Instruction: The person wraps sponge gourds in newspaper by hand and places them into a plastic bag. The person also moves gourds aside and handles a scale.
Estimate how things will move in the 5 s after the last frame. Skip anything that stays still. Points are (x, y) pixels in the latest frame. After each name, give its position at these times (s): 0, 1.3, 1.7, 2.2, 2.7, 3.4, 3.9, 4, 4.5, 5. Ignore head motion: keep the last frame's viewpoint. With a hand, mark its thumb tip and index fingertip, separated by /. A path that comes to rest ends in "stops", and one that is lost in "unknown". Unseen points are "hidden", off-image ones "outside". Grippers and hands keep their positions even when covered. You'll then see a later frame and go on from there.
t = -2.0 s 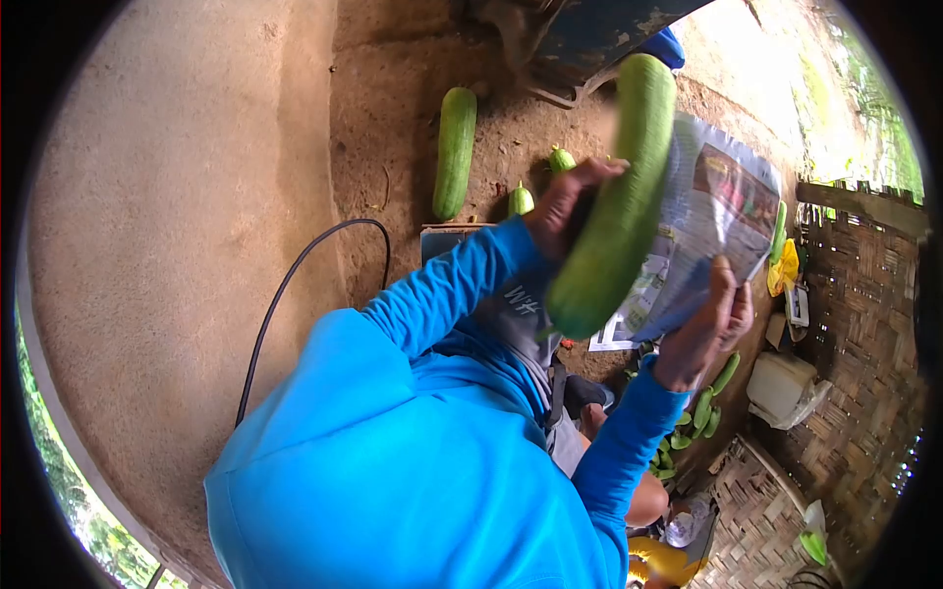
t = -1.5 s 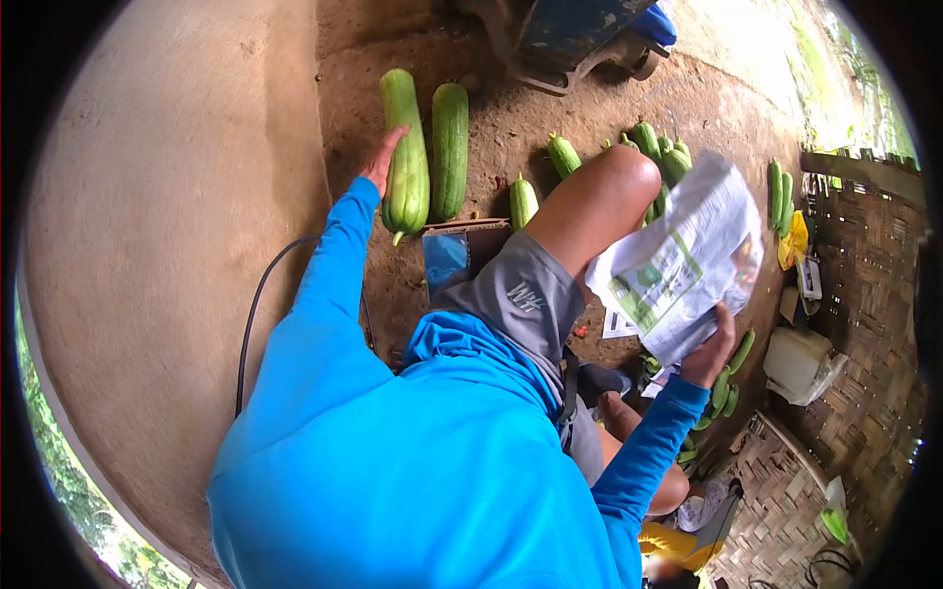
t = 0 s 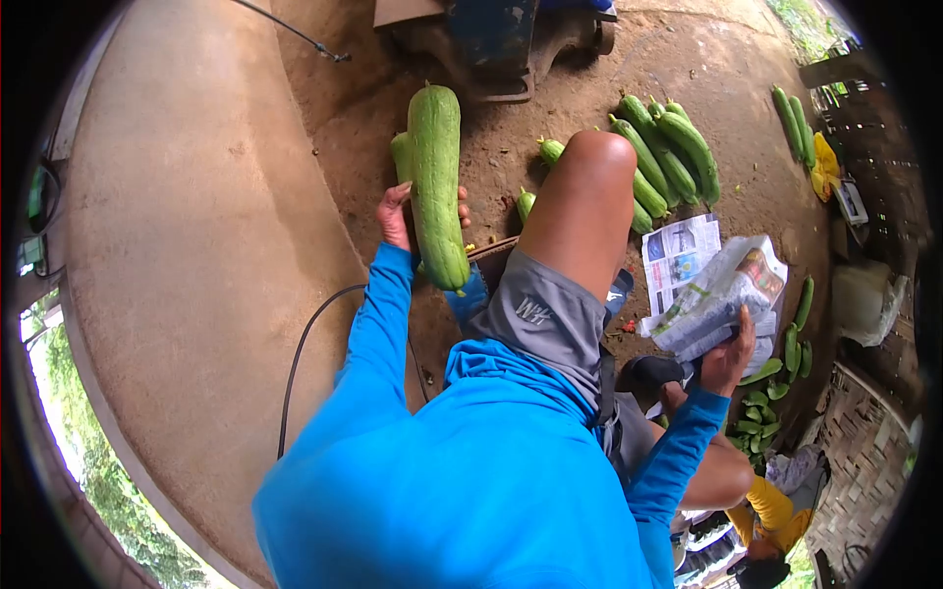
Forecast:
thick green sponge gourd: (438, 186) (651, 241) (620, 250) (607, 257) (552, 244) (530, 214) (554, 257) (566, 254) (594, 220) (608, 217)
newspaper sheet with green print: (718, 294) (608, 188) (584, 187) (573, 191) (562, 188) (566, 187) (581, 249) (594, 250) (615, 241) (626, 247)
left hand: (403, 177)/(452, 169) (628, 281)/(642, 204) (598, 293)/(604, 219) (593, 276)/(594, 220) (579, 203)/(561, 197) (519, 259)/(566, 201) (555, 277)/(575, 232) (556, 273)/(576, 228) (631, 242)/(631, 198) (657, 204)/(640, 185)
right hand: (733, 333)/(745, 306) (588, 301)/(588, 306) (560, 333)/(570, 301) (589, 321)/(574, 300) (581, 284)/(579, 269) (557, 273)/(589, 217) (558, 328)/(608, 257) (558, 303)/(613, 250) (588, 268)/(627, 218) (603, 273)/(637, 233)

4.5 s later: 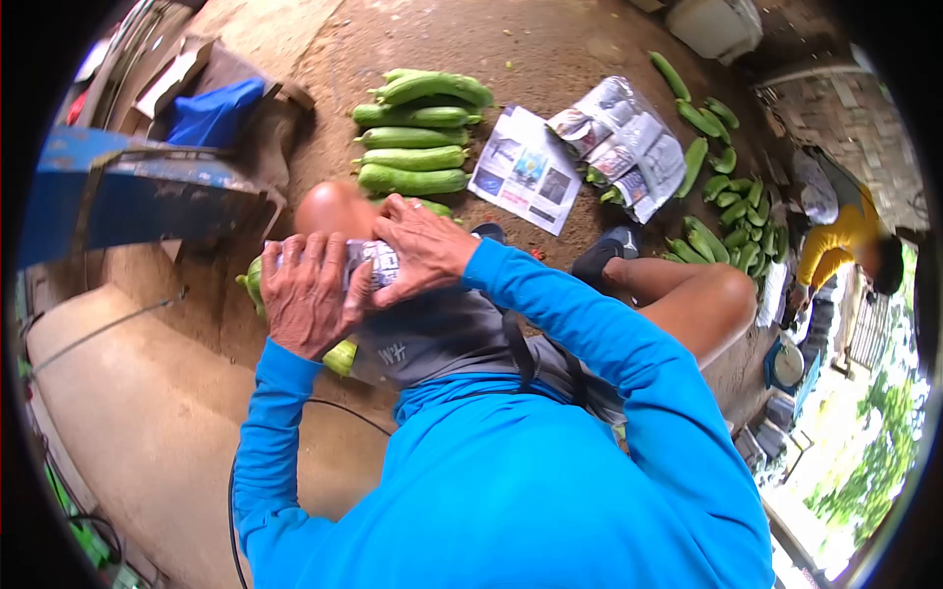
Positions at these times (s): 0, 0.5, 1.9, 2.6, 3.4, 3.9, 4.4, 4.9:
thick green sponge gourd: (346, 269) (345, 261) (586, 193) (575, 153) (594, 136) (605, 124) (595, 115) (581, 118)
newspaper sheet with green print: (371, 265) (377, 263) (586, 193) (575, 153) (594, 136) (605, 124) (595, 115) (581, 118)
clear plastic bag of wrapped gourds: (626, 143) (626, 143) (626, 143) (640, 140) (647, 139) (632, 141) (631, 141) (622, 145)
left hand: (366, 263)/(335, 237) (353, 218)/(331, 222) (588, 211)/(555, 186) (589, 152)/(546, 157) (617, 121)/(606, 125) (617, 132)/(586, 132) (619, 140)/(594, 121) (606, 142)/(582, 131)
right hand: (384, 296)/(379, 230) (379, 300)/(394, 230) (591, 154)/(592, 139) (621, 124)/(624, 127) (627, 109)/(632, 113) (621, 99)/(631, 93) (633, 105)/(639, 98) (629, 106)/(642, 99)

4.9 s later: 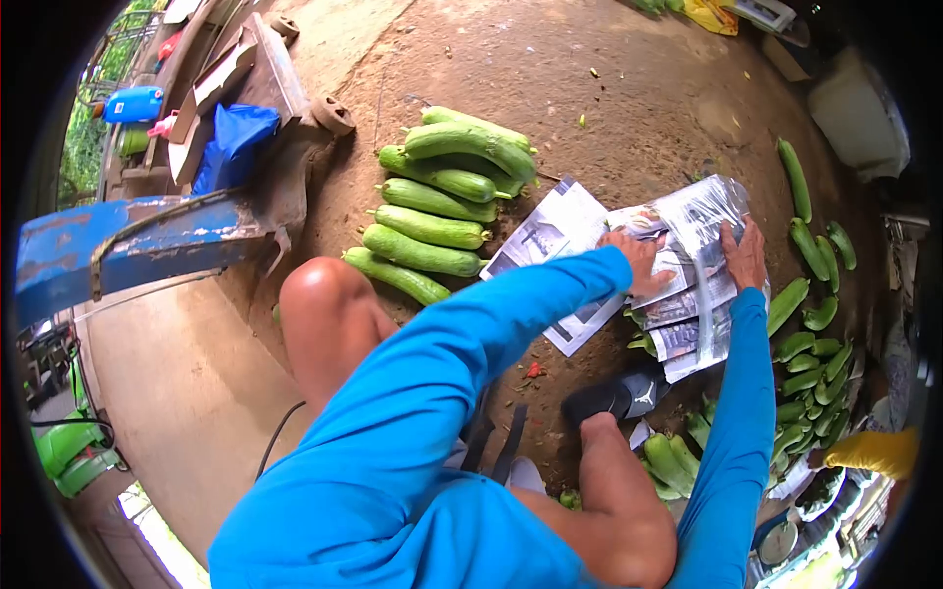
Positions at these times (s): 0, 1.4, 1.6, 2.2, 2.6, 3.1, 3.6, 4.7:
newspaper sheet with colour photos: (557, 250) (557, 250) (557, 250) (568, 263) (567, 260) (569, 267) (568, 281) (577, 273)
green sponge gourd: (438, 174) (426, 178) (408, 174) (415, 177) (415, 177) (409, 169) (393, 214) (563, 311)
left hand: (666, 273)/(647, 241) (457, 215)/(460, 181) (435, 224)/(442, 190) (511, 268)/(493, 256) (508, 254)/(502, 271) (438, 172)/(418, 188) (386, 221)/(397, 223) (517, 305)/(545, 280)
right hand: (724, 221)/(746, 212) (525, 322)/(560, 279) (528, 318)/(559, 279) (533, 317)/(560, 279) (531, 320)/(541, 294) (533, 316)/(538, 313) (536, 335)/(540, 331) (545, 325)/(555, 320)

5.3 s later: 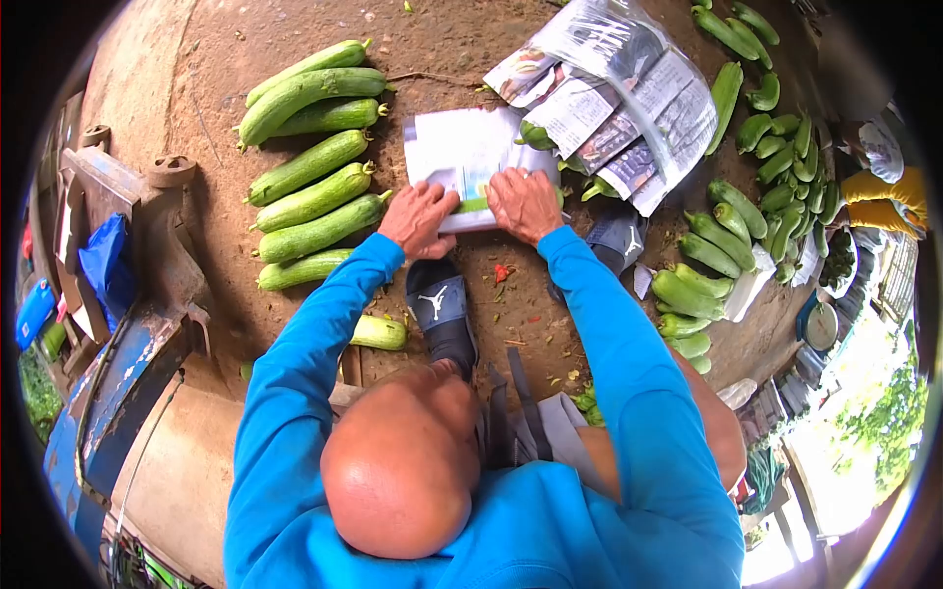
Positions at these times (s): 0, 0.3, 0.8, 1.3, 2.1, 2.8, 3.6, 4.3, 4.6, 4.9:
newspaper sheet with colour photos: (474, 162) (484, 199) (487, 200) (480, 197) (458, 201) (479, 197) (477, 189) (486, 195) (483, 215) (493, 197)
green sponge gourd: (474, 203) (475, 235) (483, 239) (469, 242) (353, 232) (314, 212) stops
curved green sponge gourd: (305, 93) (305, 93) (305, 93) (305, 93) (305, 93) (313, 109) (288, 165) stops
green sponge gourd: (327, 116) (327, 116) (327, 116) (327, 116) (327, 116) (327, 116) (327, 116) (317, 110) (431, 189) (490, 228)
left hand: (446, 233)/(450, 196) (443, 258)/(448, 226) (456, 247)/(448, 225) (454, 249)/(445, 223) (336, 261)/(312, 225) (285, 146)/(268, 117) (275, 139)/(273, 100) (277, 141)/(261, 119) (382, 217)/(368, 175) (458, 245)/(446, 205)
right hand: (488, 188)/(500, 185) (491, 224)/(504, 227) (475, 255)/(483, 216) (489, 269)/(487, 253) (470, 279)/(467, 267) (489, 261)/(488, 251) (487, 254)/(487, 242) (494, 262)/(495, 250) (484, 275)/(487, 260) (488, 279)/(493, 267)

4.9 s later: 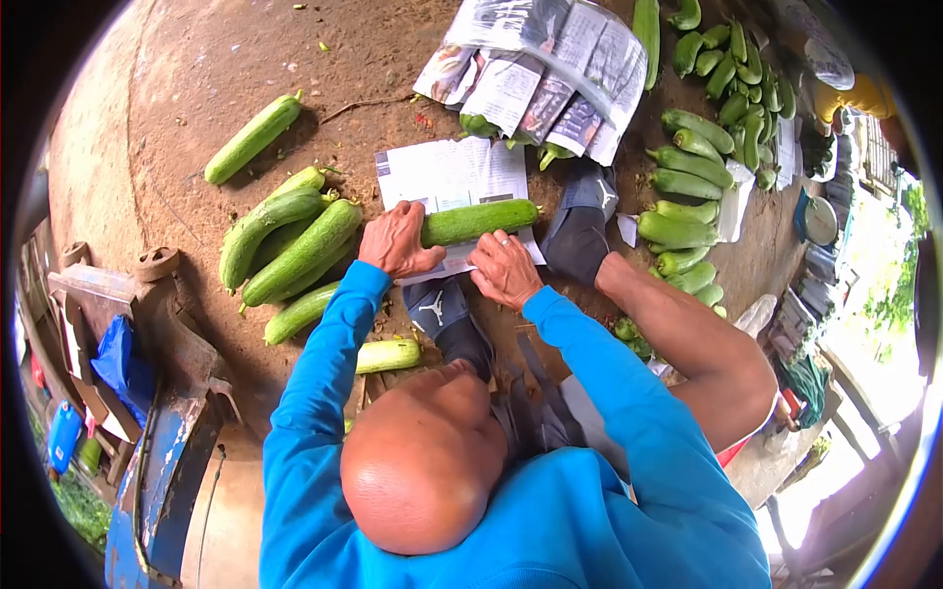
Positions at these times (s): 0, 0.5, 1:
newspaper sheet with colour photos: (457, 194) (455, 187) (448, 175)
green sponge gourd: (464, 224) (454, 219) (454, 194)
left hand: (438, 248)/(415, 215) (432, 247)/(433, 214) (451, 229)/(458, 178)
right hand: (477, 271)/(477, 259) (475, 224)/(478, 214) (480, 178)/(487, 159)

